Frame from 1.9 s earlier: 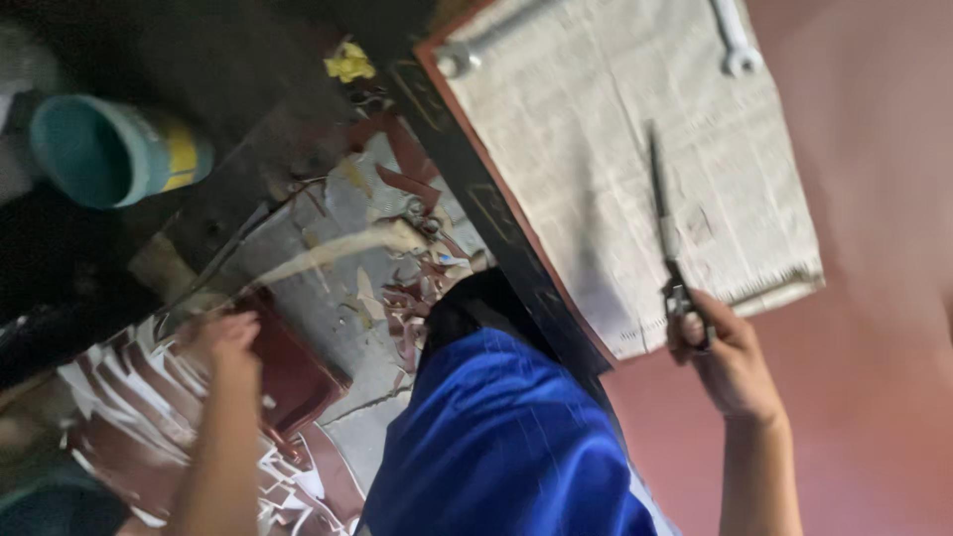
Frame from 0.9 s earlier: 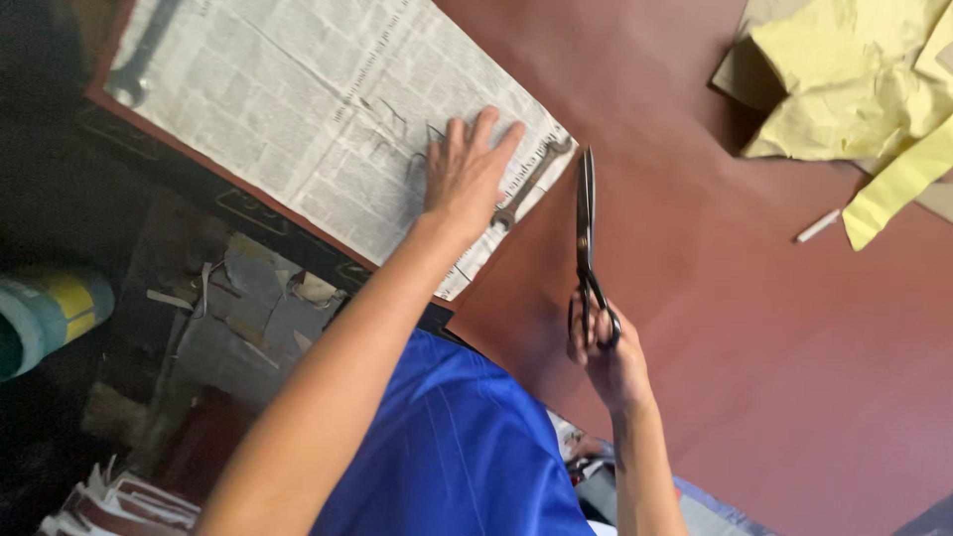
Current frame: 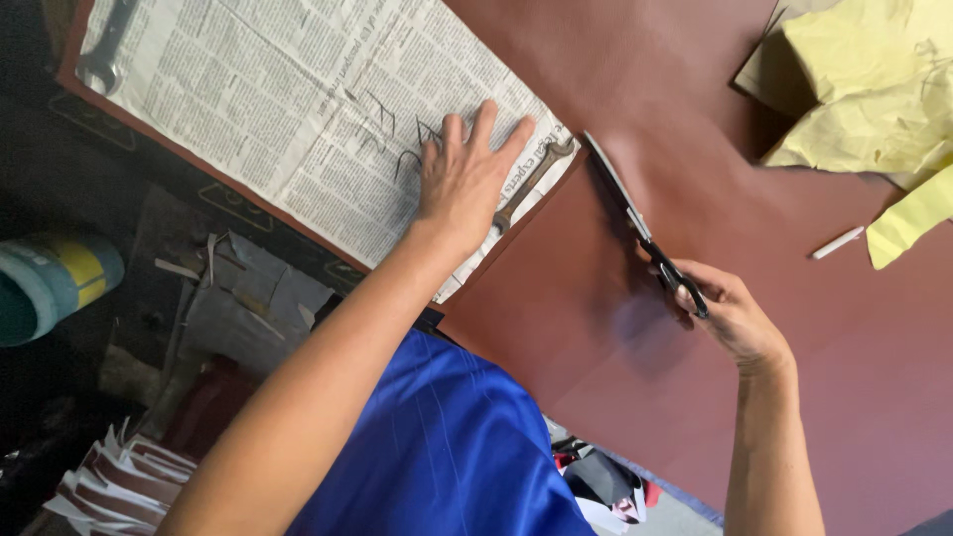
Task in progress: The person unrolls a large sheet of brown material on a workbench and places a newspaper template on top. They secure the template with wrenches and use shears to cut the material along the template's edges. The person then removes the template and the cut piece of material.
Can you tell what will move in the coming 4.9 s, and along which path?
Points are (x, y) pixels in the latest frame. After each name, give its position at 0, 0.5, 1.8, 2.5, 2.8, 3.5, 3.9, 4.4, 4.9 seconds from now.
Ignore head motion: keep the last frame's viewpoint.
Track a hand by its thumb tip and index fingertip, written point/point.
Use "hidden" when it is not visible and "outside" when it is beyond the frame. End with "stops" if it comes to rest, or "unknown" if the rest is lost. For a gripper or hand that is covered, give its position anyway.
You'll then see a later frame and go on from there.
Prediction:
black-handled shears: (643, 232) (642, 210) (613, 129) (587, 99) (572, 79) (552, 60) (531, 40) outside outside
left hand: (467, 179)/(529, 117) (475, 176)/(532, 115) (498, 164)/(529, 102) (503, 165)/(530, 97) (501, 169)/(526, 97) (507, 180)/(531, 99) (509, 168)/(532, 97) (472, 132)/(496, 51) (377, 58)/outside
right hand: (675, 292)/(653, 264) (675, 270)/(655, 248) (661, 182)/(634, 162) (636, 149)/(613, 133) (624, 130)/(601, 116) (600, 104)/(581, 93) (581, 83)/(563, 75) (560, 44)/(542, 43) (524, 24)/(509, 19)

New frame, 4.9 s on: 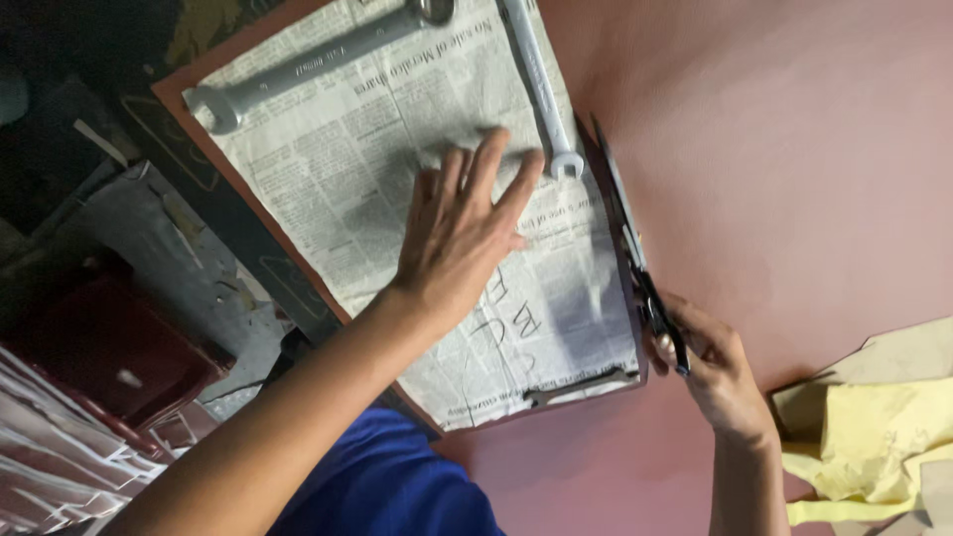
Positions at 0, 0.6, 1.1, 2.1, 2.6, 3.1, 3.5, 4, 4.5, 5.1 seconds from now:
black-handled shears: (633, 252) (625, 218) (616, 176) (589, 88) (567, 60) (728, 391) (687, 510) outside outside outside
large silver combination wrench: (316, 63) (316, 63) (316, 63) (316, 63) (316, 63) (424, 106) (484, 257) (731, 505) outside outside
medium silver ratchet wrench: (538, 77) (538, 77) (538, 77) (538, 77) (538, 77) (538, 77) (538, 77) (538, 77) (499, 212) (551, 437)
small tarnished open-end wrench: (581, 386) (581, 386) (581, 386) (581, 386) (581, 386) (581, 386) (581, 386) (581, 386) (595, 470) outside
left hand: (514, 242)/(530, 154) (520, 250)/(538, 157) (524, 247)/(540, 156) (480, 222)/(540, 164) (518, 263)/(538, 170) (409, 151)/(424, 109) (438, 217)/(454, 195) (660, 351)/(674, 366) (496, 222)/(528, 217) (526, 186)/(542, 194)
right hand: (655, 335)/(638, 295) (654, 313)/(635, 272) (648, 279)/(630, 234) (630, 219)/(614, 181) (613, 193)/(598, 163) (668, 431)/(675, 408) (621, 509)/(650, 506) (607, 500)/(640, 493) (530, 401)/(545, 406) (571, 454)/(591, 454)

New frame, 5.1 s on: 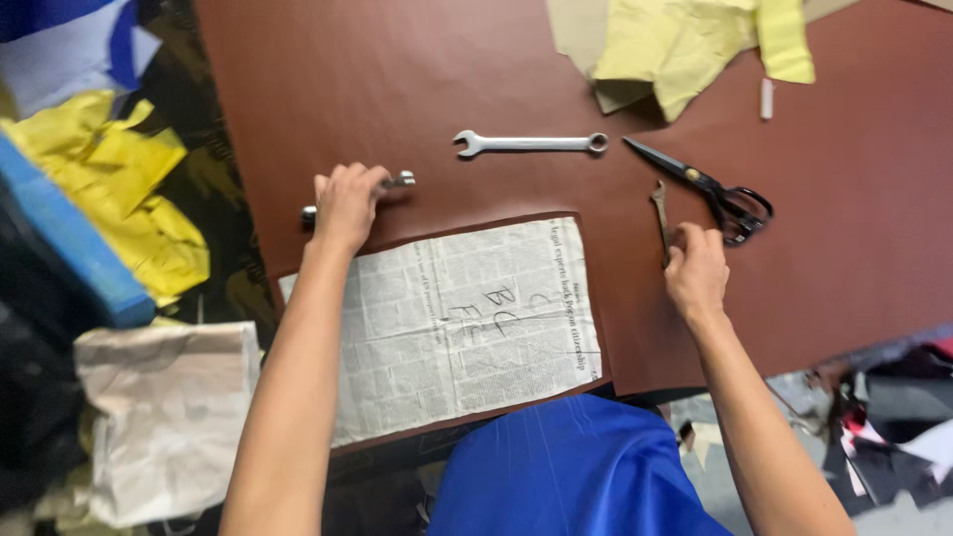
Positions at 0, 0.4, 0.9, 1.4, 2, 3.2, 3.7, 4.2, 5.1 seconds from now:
medium silver ratchet wrench: (357, 198) (405, 172) stops
newspaper template: (444, 328) (447, 309) (456, 331) (491, 233) (472, 194) (356, 225) stops
rectangular brown leather piece with beige backing: (444, 328) (447, 309) (463, 339) (500, 242) (483, 203) (515, 185) stops
white chalk stick: (767, 100) (767, 100) (767, 100) (767, 100) (760, 141) (494, 300) (492, 296) (497, 287) (507, 270)
left hand: (374, 191)/(384, 183) (426, 253)/(408, 218) (380, 293)/(369, 281) (429, 280)/(385, 240) (383, 248)/(334, 206) (487, 312)/(497, 240) (485, 319)/(496, 245) (488, 320)/(494, 245) (492, 295)/(509, 225)
right hand: (667, 251)/(676, 232) (593, 327)/(624, 298) (578, 302)/(582, 280) (611, 121)/(632, 71) (751, 153)/(769, 153) (495, 295)/(501, 298) (500, 299)/(497, 296) (520, 285)/(519, 281) (507, 278)/(510, 280)

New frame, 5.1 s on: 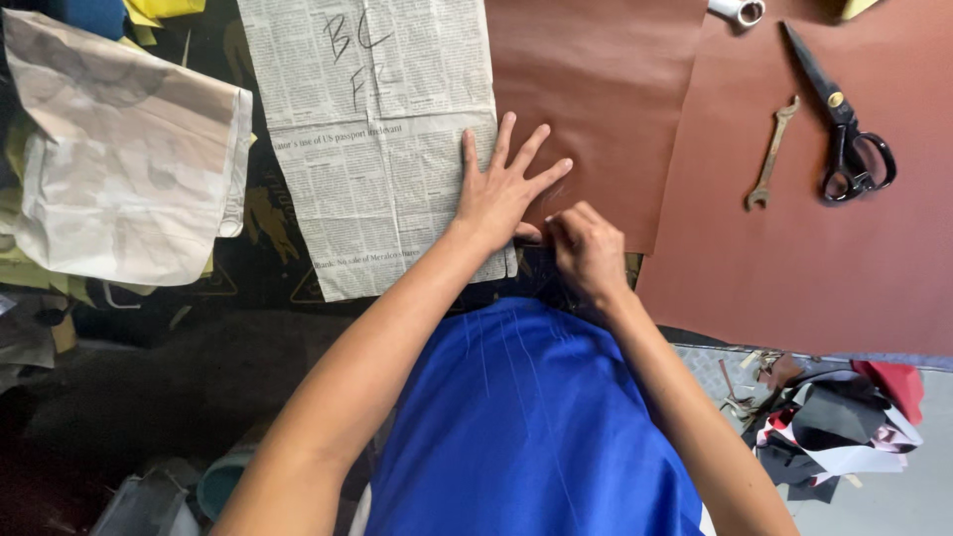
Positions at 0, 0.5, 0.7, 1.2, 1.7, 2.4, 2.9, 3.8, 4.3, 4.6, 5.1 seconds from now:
newspaper template: (380, 131) (380, 131) (380, 131) (380, 131) (380, 131) (350, 109) (378, 143) (433, 366) (406, 327) (395, 320) (48, 211)
white chalk stick: (549, 220) (570, 223) (582, 232) (598, 222) (558, 224) (664, 280) (744, 321) hidden hidden (445, 266) (491, 280)
left hand: (533, 240)/(571, 160) (530, 242)/(568, 161) (528, 244)/(564, 162) (555, 248)/(604, 190) (524, 219)/(585, 194) (438, 143)/(458, 70) (383, 137)/(380, 136) (354, 324)/(221, 208) (404, 321)/(354, 241) (372, 311)/(361, 281) (67, 219)/outside
right hand: (554, 225)/(556, 228) (565, 228)/(571, 232) (578, 232)/(584, 233) (595, 223)/(598, 217) (551, 234)/(552, 226) (687, 275)/(675, 250) (723, 327)/(708, 311) (495, 310)/(490, 281) (506, 272)/(494, 267) (508, 247)/(495, 254) (527, 267)/(515, 262)

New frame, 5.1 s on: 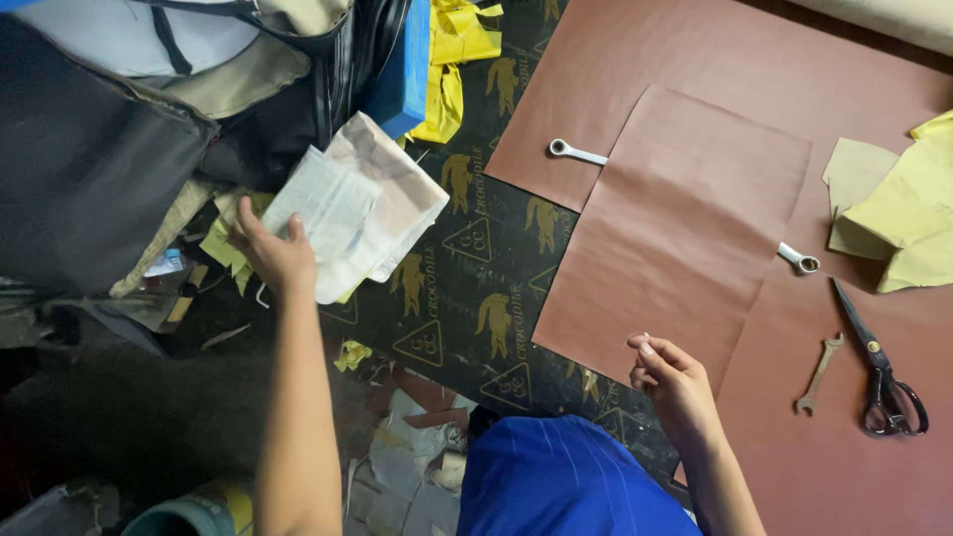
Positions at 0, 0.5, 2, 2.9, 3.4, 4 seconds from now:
newspaper template: (322, 208) (332, 201) (426, 251) stops
rectangular brown leather piece with beige backing: (673, 241) (673, 241) (712, 285) (691, 262) (686, 258) (704, 299)
white chalk stick: (645, 339) (754, 355) (747, 387) (755, 355) (724, 354) (736, 418)
left hand: (308, 218)/(263, 195) (345, 212)/(320, 182) (698, 376)/(710, 336) (686, 324)/(701, 283) (689, 311)/(704, 269) (707, 360)/(719, 314)
right hand: (646, 346)/(631, 343) (691, 356)/(734, 349) (727, 383)/(722, 385) (725, 359)/(730, 358) (691, 367)/(707, 358) (695, 434)/(717, 425)

